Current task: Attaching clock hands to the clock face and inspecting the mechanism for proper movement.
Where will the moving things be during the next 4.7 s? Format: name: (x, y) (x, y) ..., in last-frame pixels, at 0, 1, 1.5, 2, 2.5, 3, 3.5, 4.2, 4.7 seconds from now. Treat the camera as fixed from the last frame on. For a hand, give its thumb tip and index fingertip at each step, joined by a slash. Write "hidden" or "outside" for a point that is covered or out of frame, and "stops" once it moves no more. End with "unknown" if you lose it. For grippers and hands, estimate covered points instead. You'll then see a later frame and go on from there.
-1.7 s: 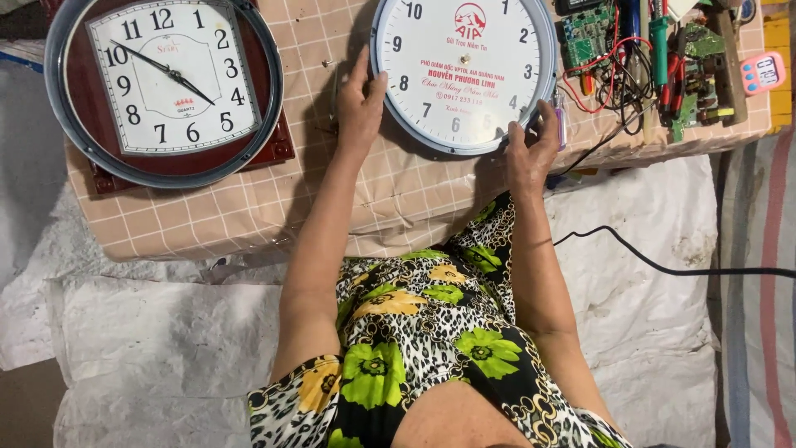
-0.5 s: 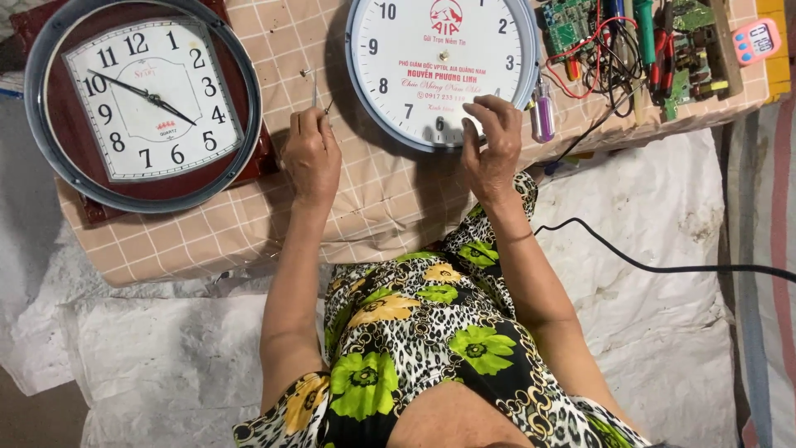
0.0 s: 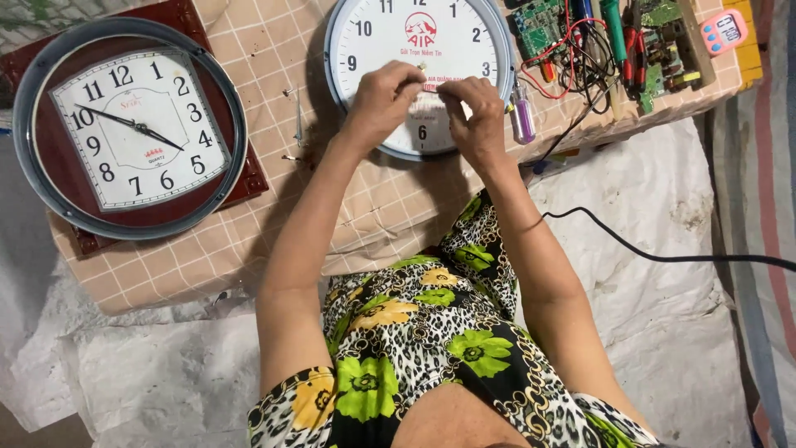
short black hour hand: (430, 83) (429, 67) (429, 64) (422, 66) (420, 65) (433, 70) (423, 71) stops
left hand: (419, 87)/(424, 82) (413, 61)/(414, 65) (411, 59)/(411, 64) (404, 61)/(405, 71) (404, 61)/(405, 68) (405, 62)/(406, 69) (402, 65)/(403, 68) (401, 65)/(402, 68) (406, 60)/(403, 63)
right hand: (443, 95)/(436, 90) (445, 75)/(439, 62) (437, 68)/(430, 59) (437, 73)/(428, 60) (426, 69)/(426, 66) (448, 75)/(441, 65) (429, 75)/(423, 69) (436, 95)/(422, 75) (428, 102)/(419, 86)

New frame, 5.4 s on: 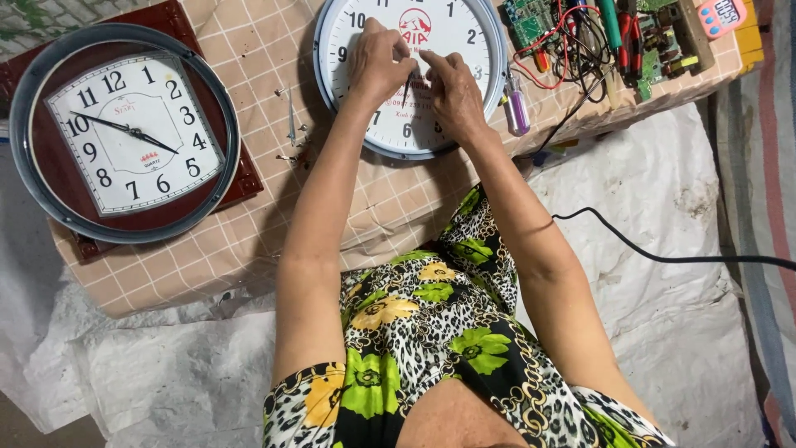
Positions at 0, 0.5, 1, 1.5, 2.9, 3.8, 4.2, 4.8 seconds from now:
short black hour hand: (405, 87) (400, 92) (397, 86) (395, 85) (401, 74) (391, 70) (388, 68) (387, 61)
left hand: (407, 61)/(399, 61) (397, 64)/(396, 72) (390, 65)/(393, 65) (392, 59)/(393, 57) (394, 90)/(392, 71) (425, 152)/(422, 145) stops
right hand: (442, 84)/(422, 53) (427, 74)/(415, 64) (419, 63)/(413, 59) (416, 56)/(419, 61) (421, 58)/(419, 66) (417, 67)/(418, 67) stops

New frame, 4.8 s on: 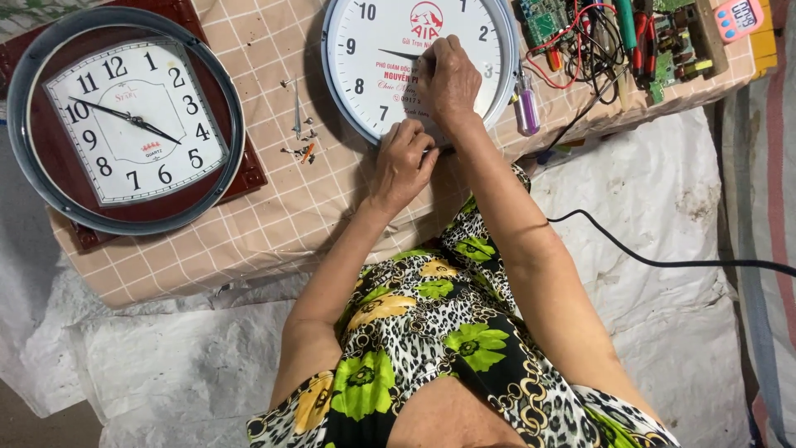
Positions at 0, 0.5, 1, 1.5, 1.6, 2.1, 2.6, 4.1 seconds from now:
long thin minute hand: (297, 109) (297, 109) (297, 109) (297, 109) (297, 109) (297, 109) (293, 103) (429, 100)
left hand: (432, 151)/(432, 144) (427, 151)/(431, 142) (321, 133)/(319, 125) (300, 121)/(298, 123) (297, 122)/(298, 127) (297, 117)/(302, 120) (312, 120)/(311, 123) (408, 98)/(405, 101)
right hand: (426, 61)/(432, 62) (427, 58)/(434, 60) (431, 84)/(432, 67) (426, 117)/(425, 111) (427, 119)/(424, 113) (423, 121)/(422, 116) (418, 126)/(415, 122) (430, 96)/(433, 95)

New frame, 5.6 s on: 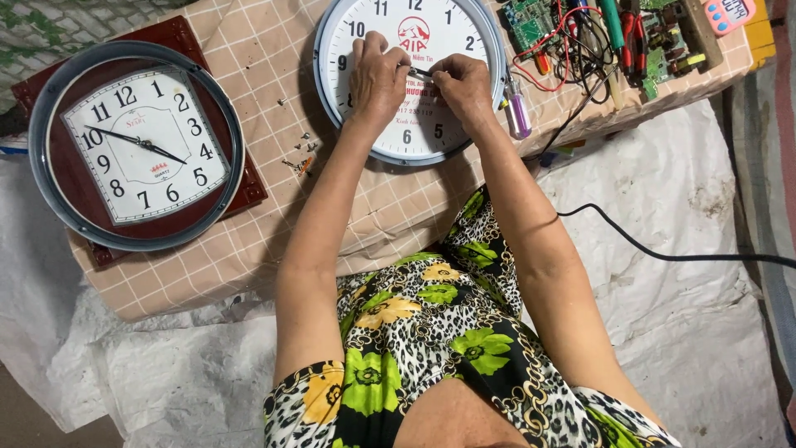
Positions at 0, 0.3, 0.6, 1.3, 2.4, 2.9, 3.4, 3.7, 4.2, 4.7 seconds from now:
long thin minute hand: (423, 73) (426, 73) (424, 74) (418, 74) (417, 77) (420, 98) (423, 95) (415, 98) (410, 99) (411, 76)
left hand: (404, 64)/(404, 67) (405, 64)/(405, 65) (407, 62)/(406, 63) (407, 63)/(408, 67) (397, 64)/(401, 71) (400, 57)/(400, 60) (401, 60)/(399, 64) (401, 64)/(400, 62) (415, 65)/(404, 54) (400, 84)/(400, 91)
right hand: (438, 76)/(432, 74) (438, 76)/(435, 73) (429, 77)/(420, 68) (423, 77)/(415, 70) (429, 81)/(418, 71) (428, 81)/(418, 78) (428, 83)/(418, 72) (427, 89)/(416, 75) (427, 88)/(415, 76) (427, 65)/(411, 68)

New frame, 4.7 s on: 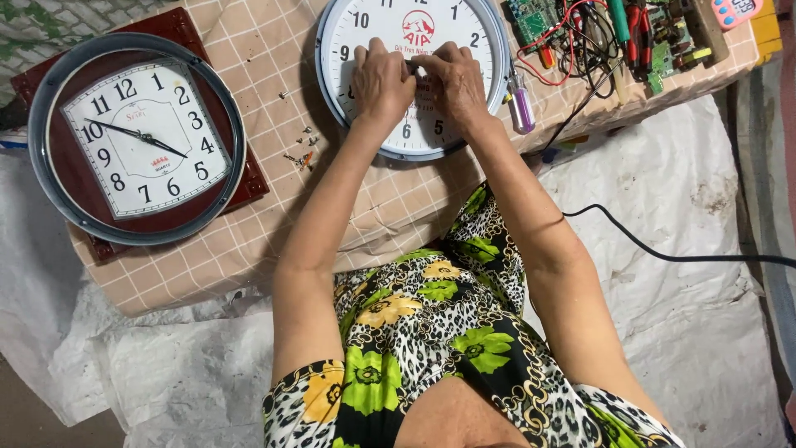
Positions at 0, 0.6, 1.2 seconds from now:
left hand: (401, 78)/(401, 85) (400, 67)/(395, 74) (392, 57)/(394, 63)
right hand: (428, 58)/(412, 61) (429, 79)/(414, 62) (428, 76)/(415, 64)

